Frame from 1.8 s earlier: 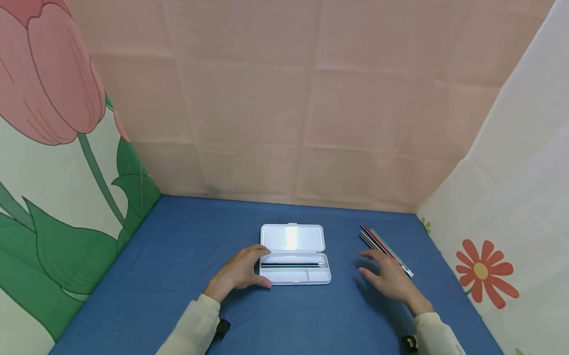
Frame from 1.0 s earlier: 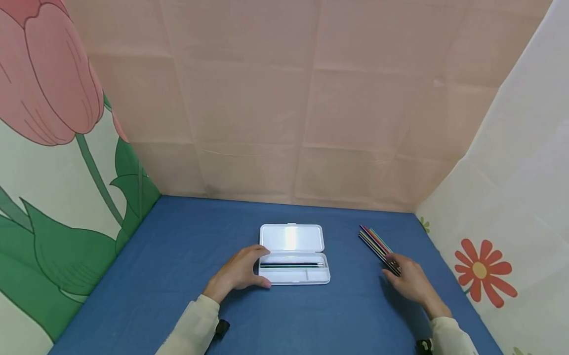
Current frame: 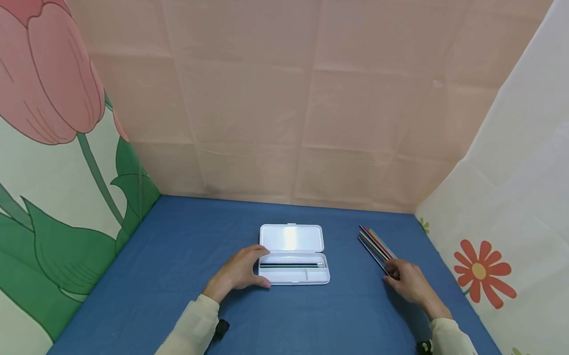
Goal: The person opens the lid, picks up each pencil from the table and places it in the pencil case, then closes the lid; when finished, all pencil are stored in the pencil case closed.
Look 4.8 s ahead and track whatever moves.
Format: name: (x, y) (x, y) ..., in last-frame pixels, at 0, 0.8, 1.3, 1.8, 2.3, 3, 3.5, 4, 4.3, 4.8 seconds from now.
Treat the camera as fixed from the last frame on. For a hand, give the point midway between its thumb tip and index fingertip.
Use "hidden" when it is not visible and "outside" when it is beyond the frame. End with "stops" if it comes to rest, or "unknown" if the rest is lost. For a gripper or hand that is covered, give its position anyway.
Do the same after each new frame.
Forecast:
black pencil: (375, 257) (366, 260) (353, 259) (339, 261) (327, 262) (312, 260) (300, 261) (292, 261) stops
right hand: (380, 271) (378, 272) (367, 269) (352, 269) (341, 266) (327, 263) (315, 262) (303, 261) stops

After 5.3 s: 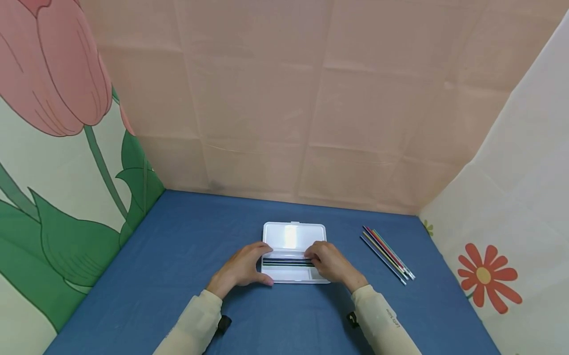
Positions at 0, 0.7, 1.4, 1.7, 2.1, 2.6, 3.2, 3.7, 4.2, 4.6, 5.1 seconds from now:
dark blue pencil: (383, 260) (383, 260) (383, 260) (383, 260) (383, 260) (383, 260) (383, 260) (383, 260) (384, 261) (376, 261) (363, 256)
right hand: (304, 259) (307, 259) (323, 259) (332, 258) (345, 257) (364, 256) (379, 259) (379, 265) (380, 268) (380, 270) (368, 266)

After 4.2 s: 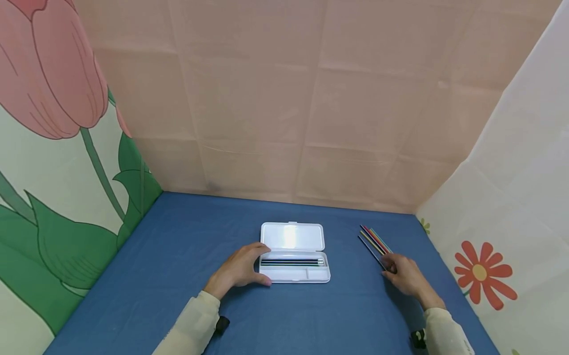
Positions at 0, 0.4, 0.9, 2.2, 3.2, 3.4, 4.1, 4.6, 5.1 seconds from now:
dark blue pencil: (378, 258) (370, 258) (356, 254) (323, 258) (304, 257) (301, 258) (292, 257) stops
right hand: (377, 266) (378, 268) (365, 264) (333, 260) (315, 259) (312, 259) (300, 257) stops

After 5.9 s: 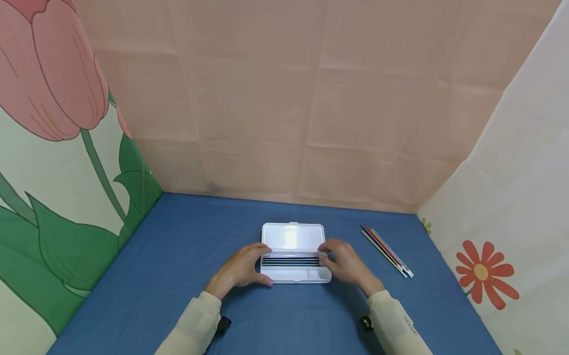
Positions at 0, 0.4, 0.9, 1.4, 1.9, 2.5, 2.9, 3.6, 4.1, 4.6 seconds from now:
yellow pencil: (383, 253) (383, 253) (383, 253) (383, 253) (383, 253) (385, 256) (380, 257) (374, 259) (362, 256) (344, 259)
right hand: (315, 256) (334, 255) (355, 255) (372, 257) (381, 259) (381, 262) (380, 265) (378, 269) (367, 266) (351, 266)

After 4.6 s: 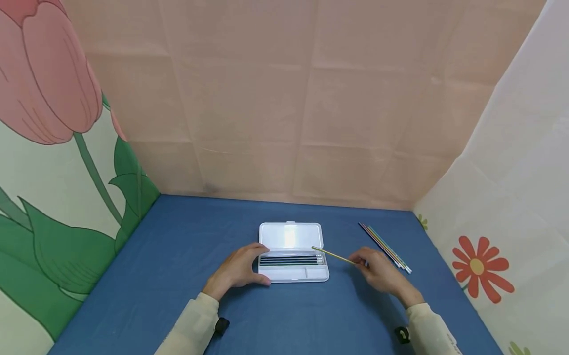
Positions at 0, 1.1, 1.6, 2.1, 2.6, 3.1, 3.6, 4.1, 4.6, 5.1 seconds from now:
yellow pencil: (338, 256) (314, 260) (300, 258) (293, 256) stops
right hand: (349, 264) (325, 263) (313, 259) (304, 257) (302, 253) (302, 252) (302, 253) (303, 253) stops

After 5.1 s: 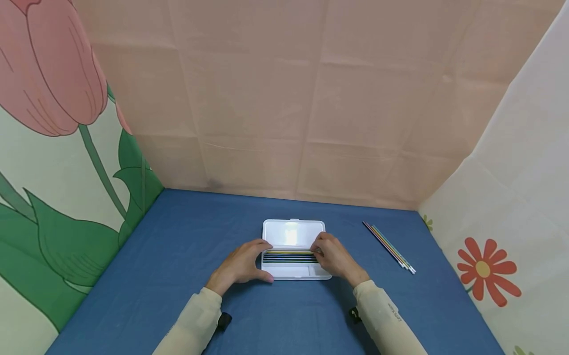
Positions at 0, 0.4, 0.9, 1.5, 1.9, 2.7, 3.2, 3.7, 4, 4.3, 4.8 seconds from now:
dark purple pencil: (383, 244) (383, 244) (383, 244) (383, 244) (383, 244) (383, 244) (383, 244) (383, 246) (378, 247) (370, 247) (351, 247)
right hand: (309, 254) (307, 254) (314, 252) (341, 252) (360, 251) (382, 252) (384, 255) (386, 258) (385, 261) (382, 261) (366, 257)

